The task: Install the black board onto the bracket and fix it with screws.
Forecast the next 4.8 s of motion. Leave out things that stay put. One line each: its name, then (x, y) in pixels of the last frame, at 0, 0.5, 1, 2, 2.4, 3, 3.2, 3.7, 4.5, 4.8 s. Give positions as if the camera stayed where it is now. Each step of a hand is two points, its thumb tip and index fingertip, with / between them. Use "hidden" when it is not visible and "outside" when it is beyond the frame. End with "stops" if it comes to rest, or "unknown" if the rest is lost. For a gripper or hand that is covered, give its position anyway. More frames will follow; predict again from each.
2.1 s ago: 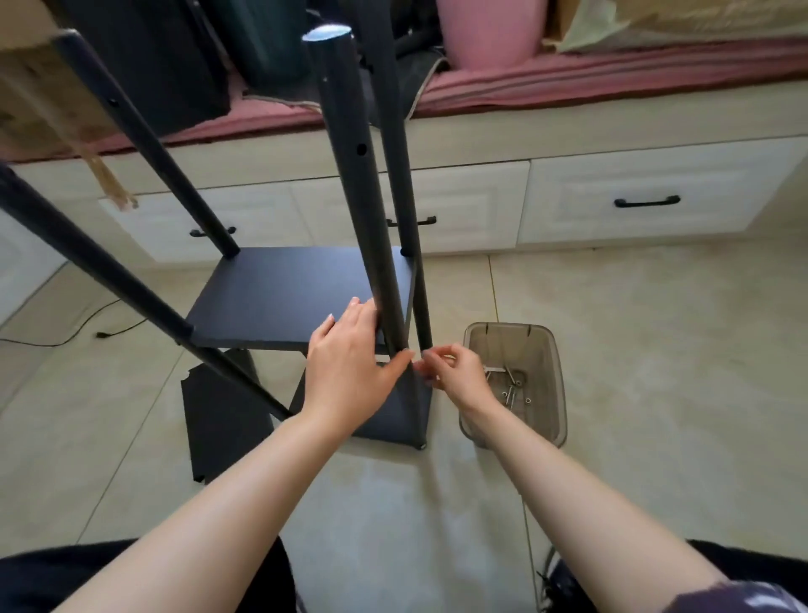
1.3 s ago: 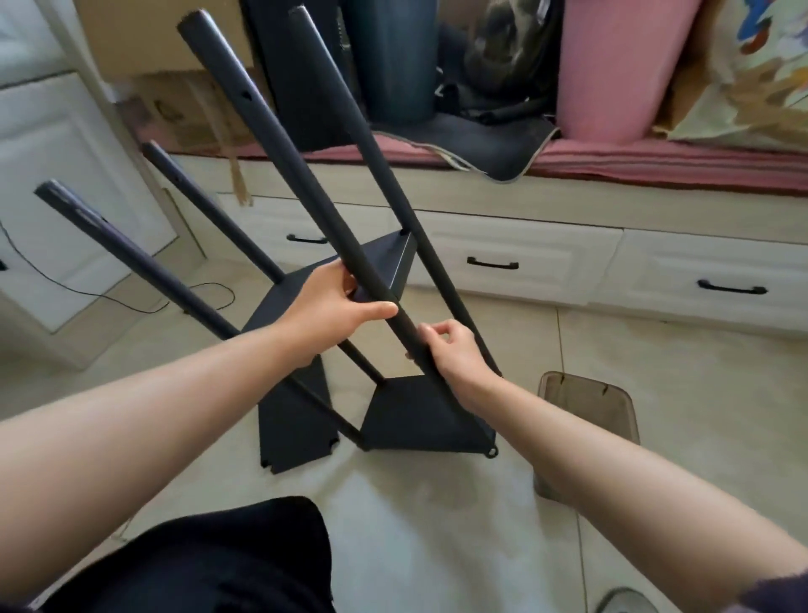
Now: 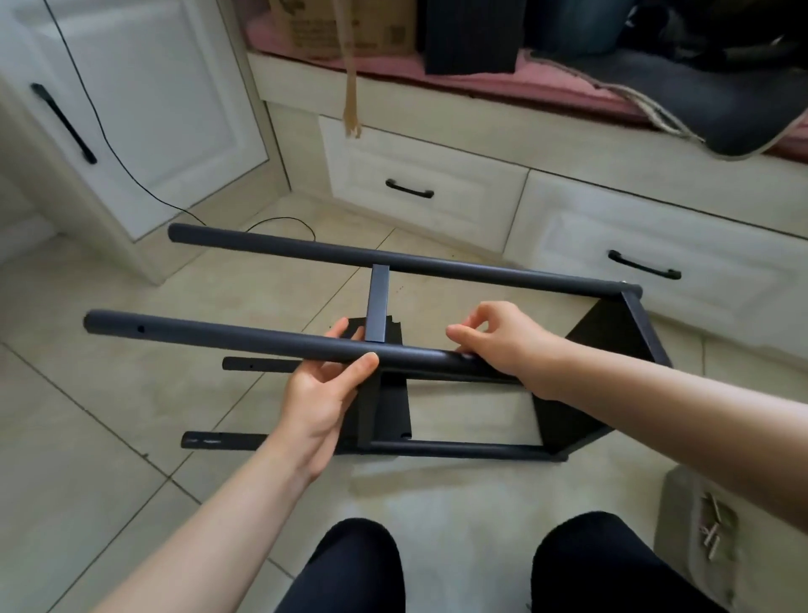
black metal shelf rack: (376, 351) (374, 363) (373, 369) (379, 357) stops
left hand: (374, 364)/(351, 320) (366, 378)/(346, 342) (365, 374)/(326, 413) (372, 388)/(371, 331) (368, 394)/(369, 333) stops
right hand: (442, 324)/(457, 336) (438, 337)/(451, 346) (435, 347)/(451, 359) (390, 353)/(386, 358) (375, 373)/(374, 370) (373, 377)/(370, 376) (373, 379)/(376, 378) (372, 382)/(374, 381) (369, 381)/(373, 388) (370, 381)/(365, 388)

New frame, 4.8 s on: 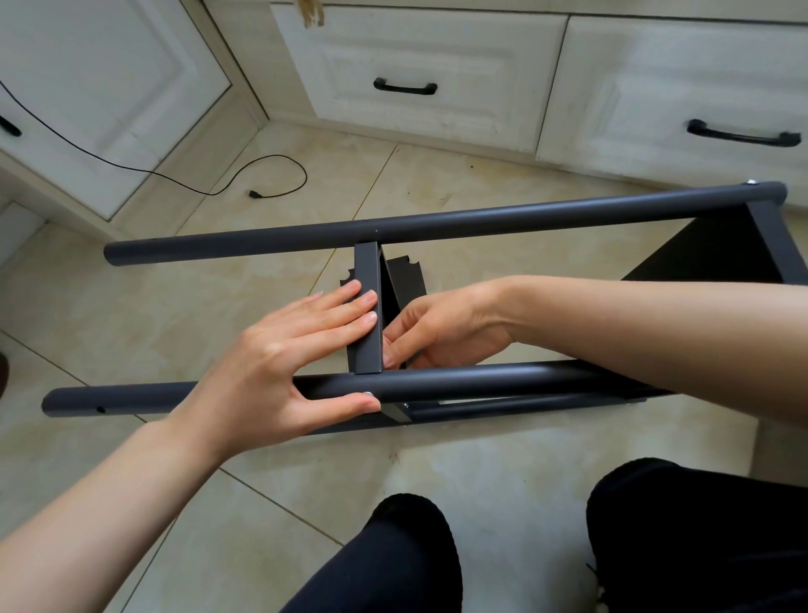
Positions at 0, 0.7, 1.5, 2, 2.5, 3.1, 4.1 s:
right hand: (382, 365)/(377, 377) (381, 365)/(391, 377) (380, 361)/(383, 374) (373, 364)/(385, 377) (382, 364)/(382, 379) (378, 368)/(385, 382) (380, 364)/(393, 374)

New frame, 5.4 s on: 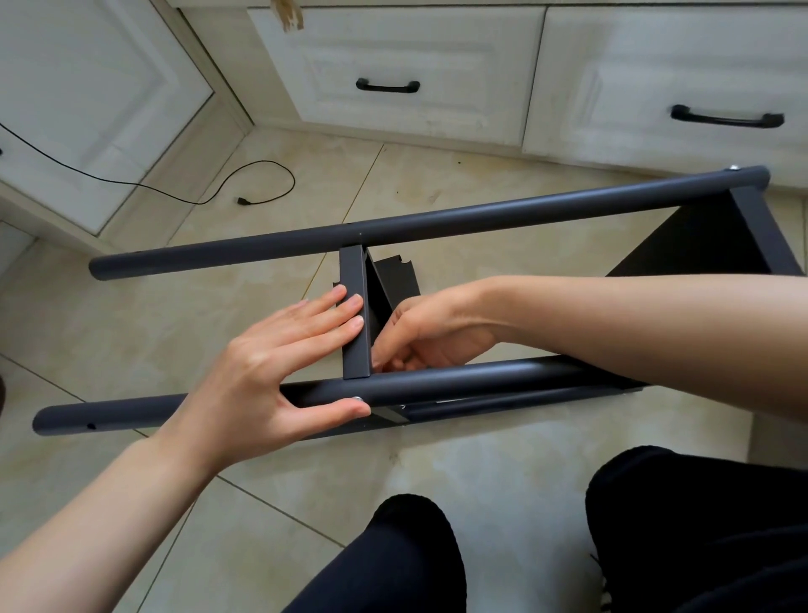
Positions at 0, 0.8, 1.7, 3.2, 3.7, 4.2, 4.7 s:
black metal shelf rack: (366, 339) (365, 340) (368, 367) (390, 310) (570, 234) (772, 260) outside
left hand: (368, 400)/(356, 313) (367, 400)/(356, 314) (339, 407)/(329, 375) (313, 238)/(283, 228) (558, 54)/outside (791, 114)/outside outside
right hand: (368, 368)/(378, 374) (370, 369)/(374, 386) (411, 367)/(401, 367) (535, 340)/(506, 309) (698, 362)/(680, 322) outside outside

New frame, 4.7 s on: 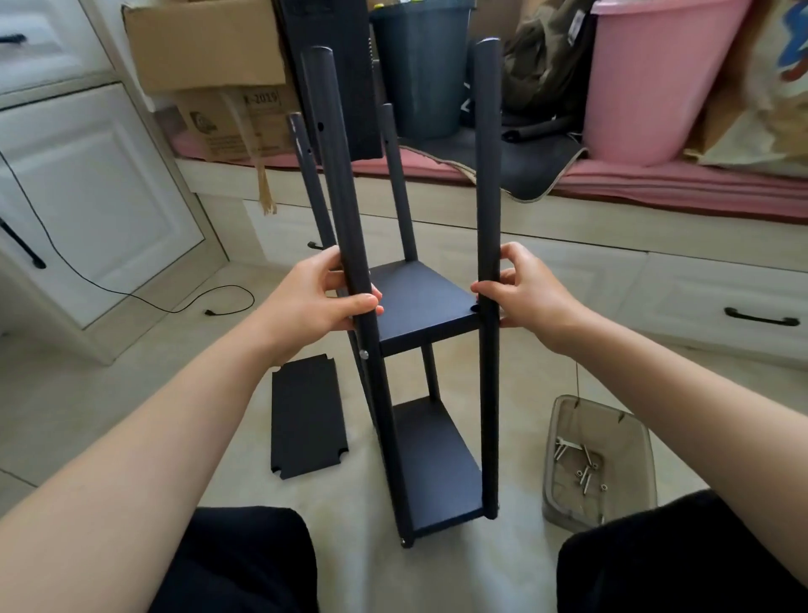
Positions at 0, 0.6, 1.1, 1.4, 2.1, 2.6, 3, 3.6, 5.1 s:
black metal shelf rack: (410, 307) (431, 314) (427, 327) (426, 331) (427, 330) (429, 332) (430, 333) (431, 332) (442, 335)
left hand: (376, 300)/(371, 277) (375, 340)/(373, 314) (367, 358)/(360, 347) (365, 361)/(355, 356) (467, 418)/(474, 344) (469, 421)/(471, 345) (491, 406)/(473, 352) (491, 404)/(473, 360) (504, 400)/(481, 369)
right hand: (474, 280)/(481, 260) (487, 340)/(487, 317) (486, 359)/(483, 341) (484, 369)/(479, 352) (490, 356)/(486, 349) (490, 353)/(485, 342) (487, 354)/(484, 344) (566, 429)/(563, 426) (590, 465)/(583, 462)

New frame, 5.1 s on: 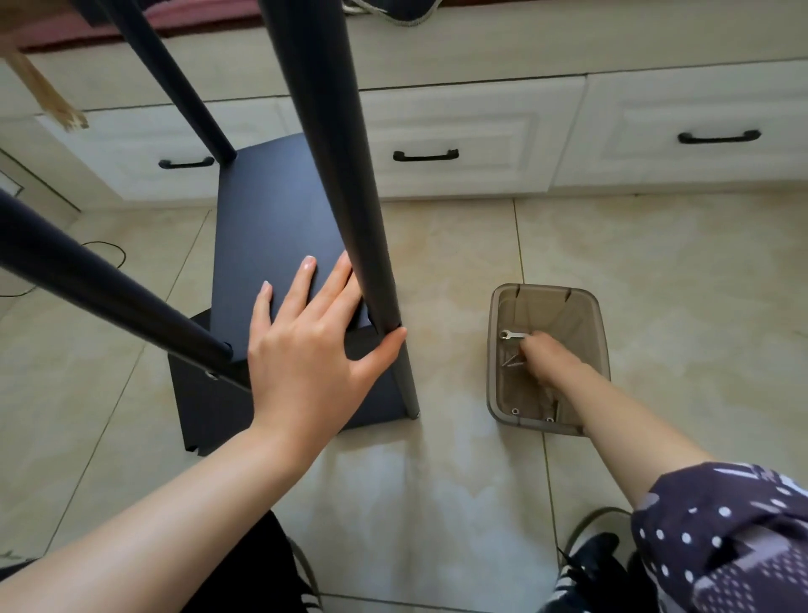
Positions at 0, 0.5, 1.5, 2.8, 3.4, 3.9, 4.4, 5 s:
black metal shelf rack: (288, 253) (280, 251) (288, 247) (269, 257) (280, 255) stops
long silver screw: hidden (504, 340) (415, 337) (405, 327) stops
left hand: (396, 326)/(367, 286) (402, 325)/(368, 254) (379, 327)/(363, 255) (353, 326)/(356, 342) (363, 312)/(375, 313) stops
right hand: (539, 353)/(532, 350) (523, 343)/(521, 342) (424, 349)/(429, 361) (409, 341)/(410, 333) (406, 347)/(410, 332) (408, 335)/(412, 331) (404, 337)/(419, 328) (400, 337)/(412, 327)

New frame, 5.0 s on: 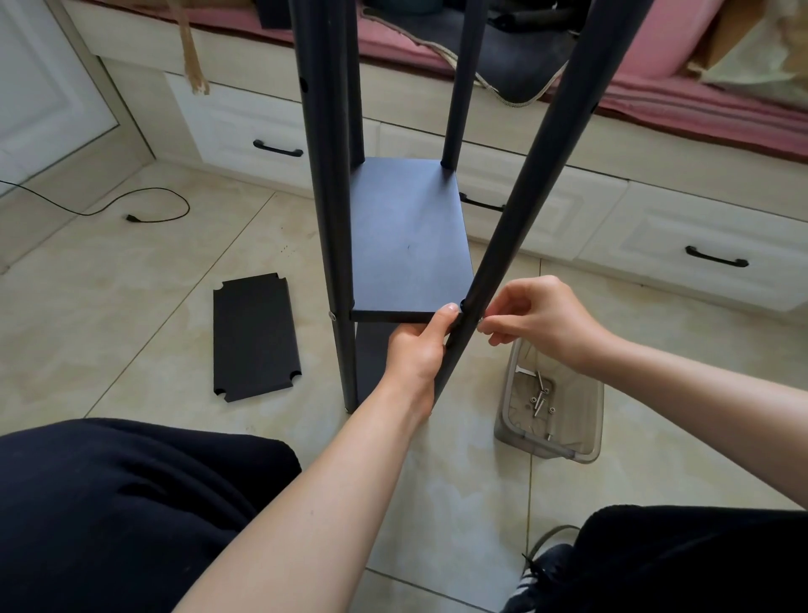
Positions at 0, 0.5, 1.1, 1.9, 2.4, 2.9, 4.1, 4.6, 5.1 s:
black metal shelf rack: (408, 245) (404, 247) (401, 244) (401, 243) (405, 243) (413, 244) (426, 243) (408, 242) (385, 234)
left hand: (451, 302)/(463, 307) (448, 305)/(456, 316) (462, 331)/(431, 302) (464, 323)/(437, 280) (465, 316)/(439, 289) (468, 313)/(439, 298) (471, 313)/(443, 296) (478, 322)/(450, 293) (453, 310)/(420, 252)
right hand: (479, 327)/(488, 322) (473, 331)/(458, 270) (479, 314)/(462, 261) (457, 297)/(446, 309) (558, 365)/(551, 371) (542, 397)/(548, 399) (536, 383)/(540, 393) (514, 327)/(507, 341) (443, 305)/(434, 315)

